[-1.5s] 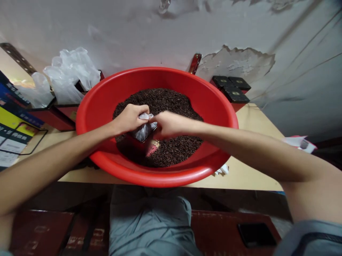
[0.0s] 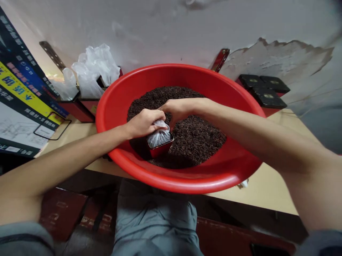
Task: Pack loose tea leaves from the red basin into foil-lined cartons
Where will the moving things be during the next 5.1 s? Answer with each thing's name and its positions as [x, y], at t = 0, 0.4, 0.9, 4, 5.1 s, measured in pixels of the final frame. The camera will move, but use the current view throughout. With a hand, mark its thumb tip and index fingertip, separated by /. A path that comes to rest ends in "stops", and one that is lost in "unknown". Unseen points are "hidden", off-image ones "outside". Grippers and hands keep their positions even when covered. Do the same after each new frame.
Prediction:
red tea tin: [160, 144] [156, 141] [161, 139] [163, 139] [167, 139]
clear plastic liner bag: [159, 135] [159, 129] [162, 127] [163, 129] hidden
left hand: [165, 128]/[162, 126] [162, 120]/[158, 121] [154, 120]/[150, 125] unknown
right hand: [167, 127]/[155, 123] [168, 125]/[170, 123] [166, 139]/[177, 135] [154, 132]/[162, 125] [169, 128]/[168, 121]

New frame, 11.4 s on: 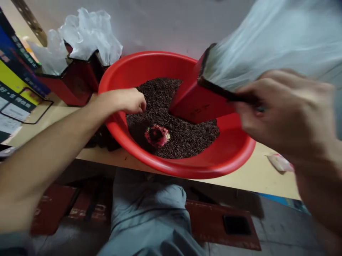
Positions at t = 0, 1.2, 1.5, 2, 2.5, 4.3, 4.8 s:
red tea tin: [202, 92] [168, 128] [163, 130] [166, 131] [166, 131] [160, 127] [157, 127]
clear plastic liner bag: [273, 43] [184, 101] [177, 104] [167, 111] [169, 106] [159, 122] [156, 121]
right hand: [230, 104]/[222, 100] [178, 126]/[174, 126] [173, 126]/[171, 127] [181, 101]/[185, 107] [187, 111]/[184, 109] [172, 122]/[170, 114] [168, 129]/[167, 121]

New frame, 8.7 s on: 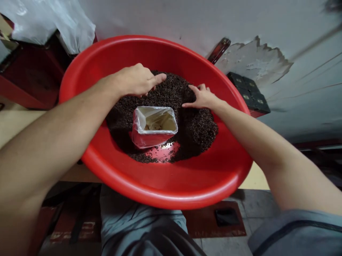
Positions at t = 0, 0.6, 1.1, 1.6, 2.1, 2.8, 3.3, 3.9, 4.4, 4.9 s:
handful of tea leaves: hidden hidden [185, 97] [181, 85] [168, 102] [173, 101] [174, 109] hidden hidden hidden
left hand: [167, 79]/[152, 94] [154, 110]/[158, 105] [156, 99]/[152, 103] [139, 78]/[132, 90] [139, 81]/[134, 91] [139, 97]/[129, 71] unknown
right hand: [182, 107]/[189, 89] [179, 109]/[183, 95] [184, 104]/[181, 94] [177, 96]/[175, 80] [151, 113]/[159, 96] [160, 115]/[163, 96] [160, 116]/[159, 106] [162, 87]/[156, 89] [184, 70]/[182, 66] [185, 74]/[185, 74]

